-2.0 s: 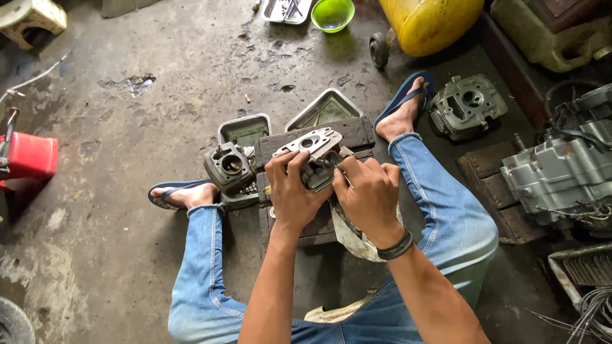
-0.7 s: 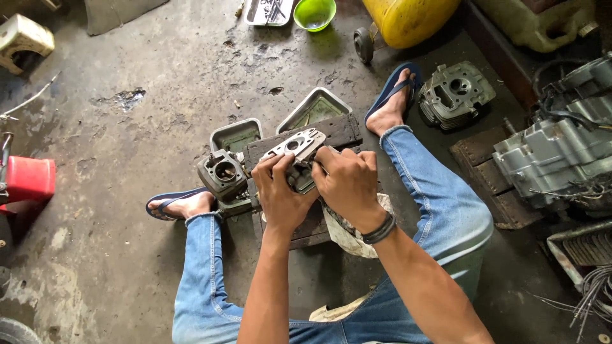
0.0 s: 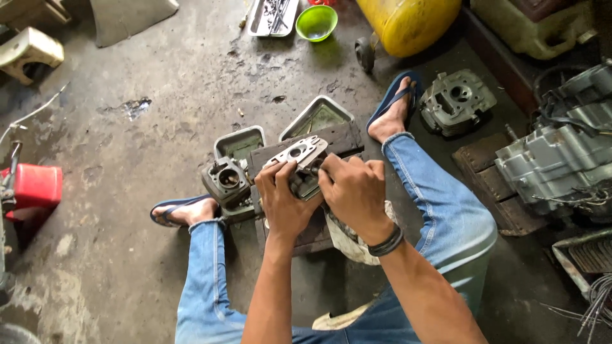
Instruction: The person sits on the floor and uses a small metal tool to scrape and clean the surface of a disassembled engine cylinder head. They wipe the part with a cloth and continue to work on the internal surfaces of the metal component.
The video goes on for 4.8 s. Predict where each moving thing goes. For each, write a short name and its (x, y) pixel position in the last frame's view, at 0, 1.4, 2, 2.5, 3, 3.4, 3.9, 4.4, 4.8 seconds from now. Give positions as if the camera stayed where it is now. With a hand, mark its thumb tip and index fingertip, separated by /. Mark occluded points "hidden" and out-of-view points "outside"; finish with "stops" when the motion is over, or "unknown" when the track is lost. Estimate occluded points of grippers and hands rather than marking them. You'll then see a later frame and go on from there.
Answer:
silver engine cylinder head: (300, 165) (299, 167) (289, 173) (289, 173) (289, 175) (290, 177) (293, 175) stops
thin metal scraping tool: (325, 174) (337, 175) (328, 184) (318, 185) (314, 185) (317, 188) (321, 187) (319, 184) (318, 183)
left hand: (323, 186)/(296, 163) (328, 190)/(295, 164) (307, 192)/(270, 167) (309, 195)/(273, 167) (308, 197)/(272, 170) (314, 199)/(276, 171) (321, 199)/(288, 170) stops
right hand: (322, 169)/(327, 171) (329, 173)/(335, 173) (327, 184)/(328, 182) (311, 182)/(313, 181) (311, 185)/(310, 184) (313, 187)/(309, 187) (321, 185)/(316, 186) (319, 182)/(315, 184) (322, 180)/(318, 180)

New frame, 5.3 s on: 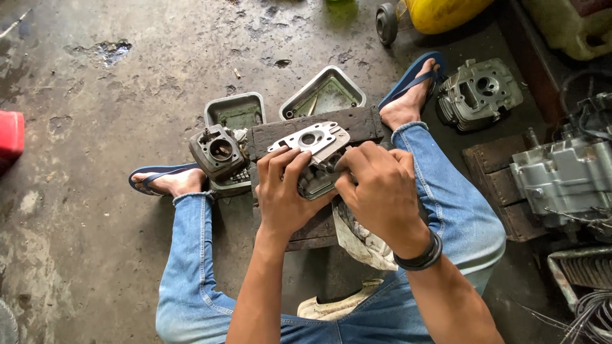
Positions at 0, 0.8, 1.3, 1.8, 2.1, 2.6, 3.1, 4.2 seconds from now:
thin metal scraping tool: (343, 173) (383, 161) (362, 172) (363, 183) stops
small yellow tube: hidden hidden (268, 187) (270, 186) (280, 206) (317, 236) (317, 228) hidden
left hand: (338, 187)/(310, 151) (342, 194)/(303, 146) (262, 201)/(258, 201) (274, 195)/(267, 184) (285, 215)/(281, 205) (319, 249)/(314, 233) (319, 239)/(313, 225) (341, 184)/(302, 141)
right hand: (346, 169)/(341, 170) (389, 164)/(385, 158) (363, 177)/(370, 168) (379, 187)/(381, 186) (361, 210)/(359, 204) (329, 246)/(330, 226) (340, 248)/(330, 228) (355, 167)/(327, 152)

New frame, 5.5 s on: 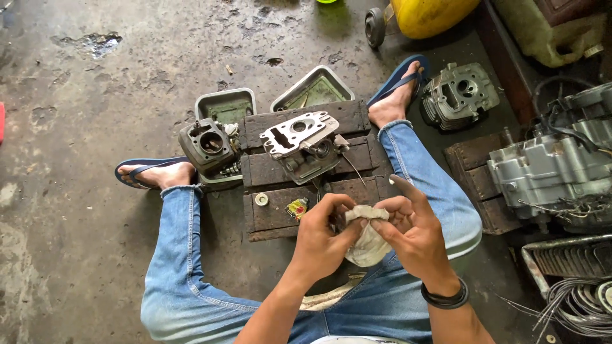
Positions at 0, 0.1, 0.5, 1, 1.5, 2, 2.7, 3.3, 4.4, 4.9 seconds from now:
silver engine cylinder head: (303, 145) (303, 145) (303, 145) (303, 145) (303, 145) (302, 141) (306, 142) (305, 157) (306, 200) (295, 205)
dirty white cloth: (366, 236) (364, 239) (353, 226) (349, 222) (350, 216) (335, 197) stops
left hand: (360, 225)/(355, 210) (359, 224)/(360, 215) (351, 214)/(350, 210) (350, 206)/(337, 198) (345, 199)/(341, 192) (314, 168)/(292, 139) (310, 170)/(295, 140) (320, 182)/(292, 153) (311, 228)/(263, 200) (302, 240)/(255, 227)
right hand: (377, 227)/(394, 178) (377, 222)/(396, 172) (361, 220)/(390, 179) (354, 212)/(378, 175) (362, 194)/(392, 151) (321, 158)/(308, 146) (337, 162)/(311, 158) (379, 187)/(415, 148) (398, 192)/(421, 157) (404, 191)/(436, 155)

